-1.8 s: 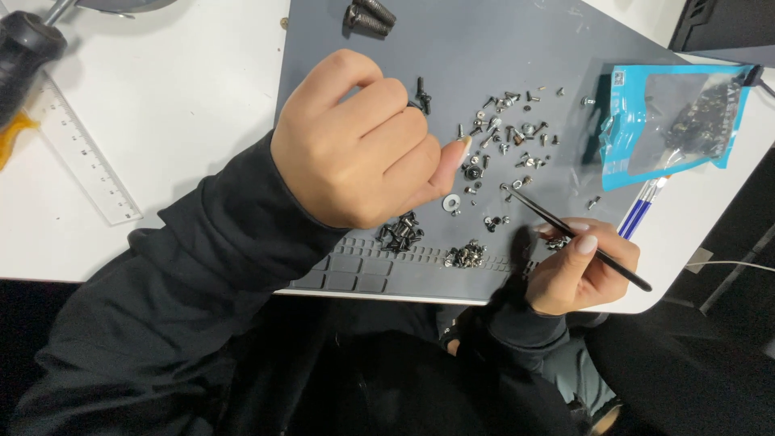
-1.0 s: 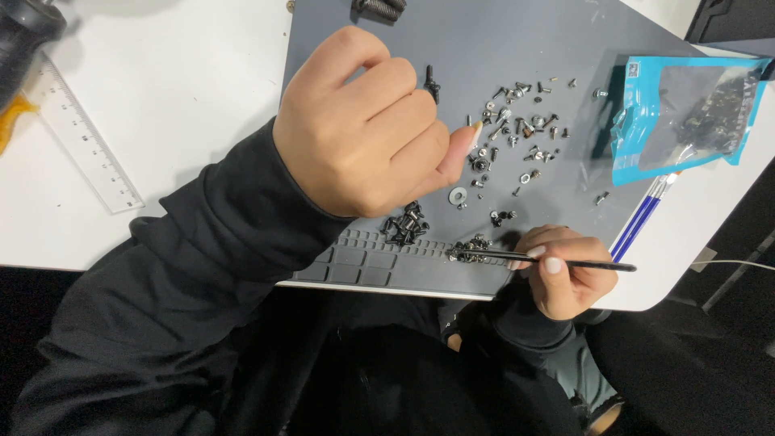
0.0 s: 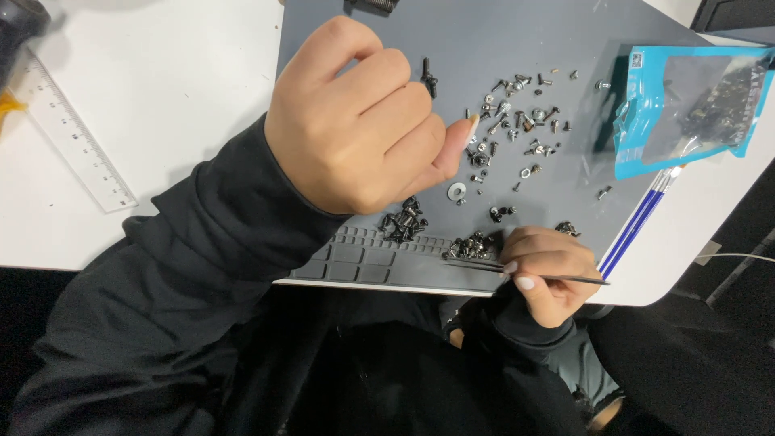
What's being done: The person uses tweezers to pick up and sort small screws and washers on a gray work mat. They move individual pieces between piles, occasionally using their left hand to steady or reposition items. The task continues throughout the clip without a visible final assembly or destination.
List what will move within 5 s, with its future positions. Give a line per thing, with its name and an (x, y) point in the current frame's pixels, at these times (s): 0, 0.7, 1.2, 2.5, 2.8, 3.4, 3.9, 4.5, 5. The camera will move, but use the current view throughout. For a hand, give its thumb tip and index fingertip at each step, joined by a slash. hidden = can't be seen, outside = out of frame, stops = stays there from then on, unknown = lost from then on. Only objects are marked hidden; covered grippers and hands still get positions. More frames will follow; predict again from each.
black tweezers: (528, 270) (539, 274) (580, 268) (605, 231) (590, 208) (567, 231) (615, 188) (612, 183) (603, 178)
left hand: (463, 117)/(392, 147) (464, 116)/(391, 149) (458, 117)/(390, 148) (460, 110)/(392, 147) (462, 109)/(405, 145) (468, 110)/(427, 135) (470, 105)/(429, 130) (491, 124)/(474, 128) (479, 117)/(469, 120)
right hand: (520, 274)/(510, 275) (532, 272)/(520, 272) (582, 265)/(567, 266) (619, 232)/(606, 230) (599, 219)/(592, 201) (571, 230)/(560, 215) (632, 188)/(605, 173) (629, 180)/(606, 171) (618, 185)/(603, 171)

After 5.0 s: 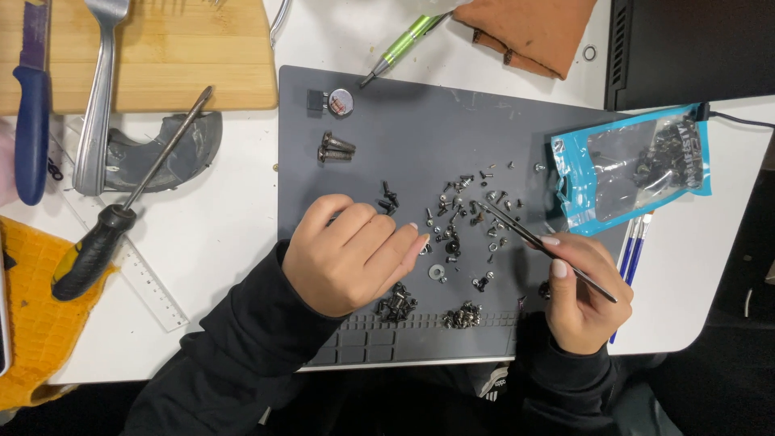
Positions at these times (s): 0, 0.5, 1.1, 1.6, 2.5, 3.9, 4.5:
black tweezers: (549, 251) (519, 253) (548, 239) (564, 244) (568, 253) (604, 262) (658, 353)
small silver screw: hidden hidden hidden hidden (506, 207) (519, 226) (573, 300)
left hand: (416, 233)/(410, 235) (412, 234)/(404, 238) (410, 234)/(401, 240) (410, 233)/(399, 238) (416, 228)/(381, 248) (414, 225)/(385, 239) (403, 223)/(366, 246)
right hand: (560, 256)/(548, 244) (527, 257)/(514, 244) (567, 245)/(547, 232) (584, 249)/(562, 240) (593, 256)/(570, 253) (631, 263)/(612, 260) (696, 368)/(674, 358)

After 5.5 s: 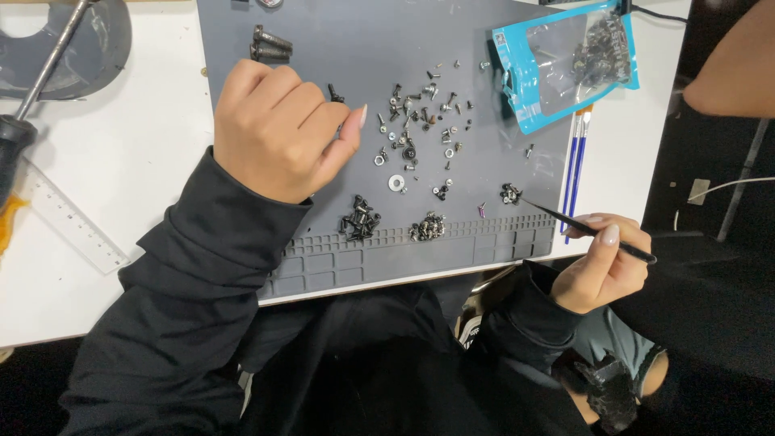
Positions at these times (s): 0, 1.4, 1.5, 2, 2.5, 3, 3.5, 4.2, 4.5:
black tweezers: (589, 230) (528, 204) (524, 210) (518, 208) (516, 206) (526, 213) (500, 224) (496, 237) (515, 224)
small flat-head silver screw: (448, 182) (448, 182) (448, 182) (448, 182) (450, 179) (456, 198) (430, 223) hidden hidden
right hand: (612, 229)/(595, 227) (519, 196)/(517, 195) (516, 207)/(517, 204) (509, 203)/(511, 200) (509, 201)/(511, 198) (522, 207)/(521, 207) (490, 218)/(491, 221) (483, 231)/(485, 234) (507, 219)/(510, 221)

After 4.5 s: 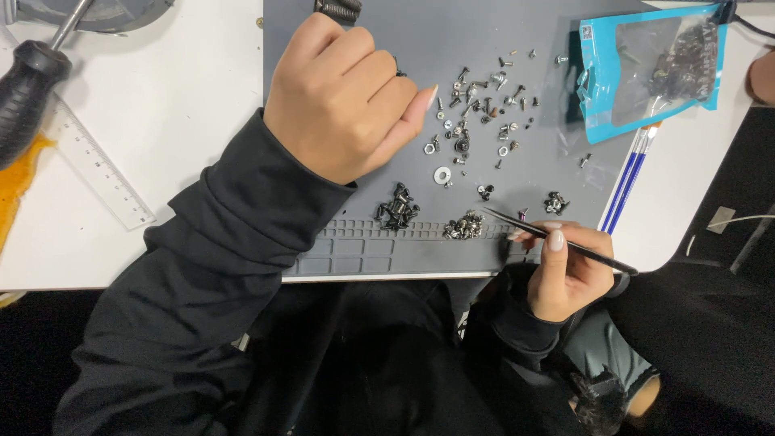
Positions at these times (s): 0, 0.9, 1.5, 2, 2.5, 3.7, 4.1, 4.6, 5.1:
black tweezers: (561, 240) (555, 227) (556, 225) (557, 233) (548, 233) (538, 237) (538, 236) (535, 237) (542, 235)
right hand: (554, 234)/(555, 235) (547, 219)/(550, 218) (549, 217)/(552, 219) (555, 226)/(555, 228) (545, 228)/(546, 227) (528, 232)/(530, 231) (527, 231)/(528, 230) (526, 230)/(527, 231) (535, 230)/(537, 231)

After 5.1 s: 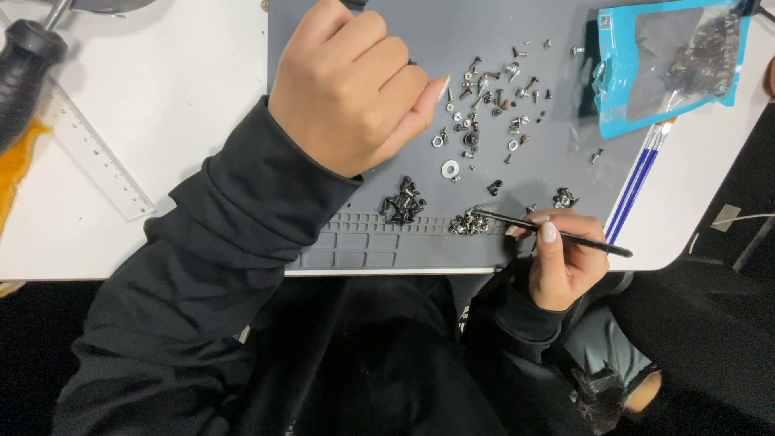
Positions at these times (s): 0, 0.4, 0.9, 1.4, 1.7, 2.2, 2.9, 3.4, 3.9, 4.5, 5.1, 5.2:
black tweezers: (553, 231) (584, 209) (577, 223) (577, 224) (564, 233) (564, 238) (571, 234) (591, 183) (586, 180) (580, 173) stops
left hand: (439, 69)/(382, 102) (438, 69)/(389, 99) (441, 69)/(399, 95) (440, 72)/(402, 96) (435, 70)/(398, 92) (432, 75)/(414, 87) (436, 77)/(416, 91) (449, 82)/(404, 108) (469, 111)/(419, 133) (471, 109)/(419, 133) (462, 101)/(417, 124) (462, 98)/(417, 121)
right hand: (546, 226)/(548, 228) (584, 202)/(580, 200) (574, 215)/(566, 215) (577, 215)/(571, 215) (559, 224)/(551, 222) (555, 230)/(549, 228) (570, 228)/(558, 224) (593, 178)/(585, 170) (585, 176)/(575, 169) (580, 170)/(571, 161) (580, 168)/(572, 162) (584, 168)/(577, 162)

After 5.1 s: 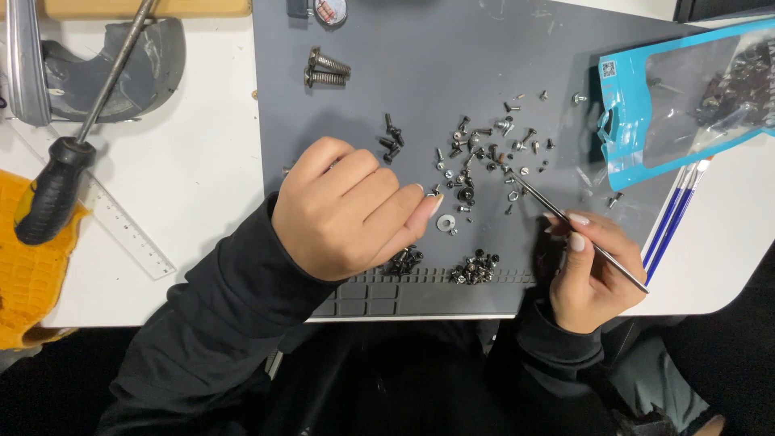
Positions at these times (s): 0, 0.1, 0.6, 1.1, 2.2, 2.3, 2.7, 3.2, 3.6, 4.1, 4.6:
black tweezers: (582, 235) (584, 235) (582, 233) (567, 242) (549, 327) (541, 330) (557, 338) (552, 260) (548, 245) (539, 239) (540, 342)
small round-head silver screw: (524, 171) (524, 171) (524, 171) (520, 174) (490, 266) (483, 271) (496, 268) hidden hidden hidden hidden
left hand: (429, 190)/(387, 212) (429, 188)/(387, 209) (324, 112)/(324, 152) (342, 124)/(335, 156) (352, 125)/(333, 164) (353, 125)/(334, 165) (356, 122)/(335, 166) (362, 128)/(342, 167) (357, 128)/(338, 165) (356, 127)/(337, 164) (361, 133)/(342, 169)
right hand: (581, 233)/(575, 222) (584, 234)/(580, 224) (579, 228)/(583, 222) (569, 233)/(582, 251) (542, 316)/(555, 333) (534, 321)/(547, 339) (554, 330)/(563, 346) (546, 256)/(556, 257) (543, 240)/(551, 246) (537, 235)/(542, 244) (527, 334)/(535, 342)

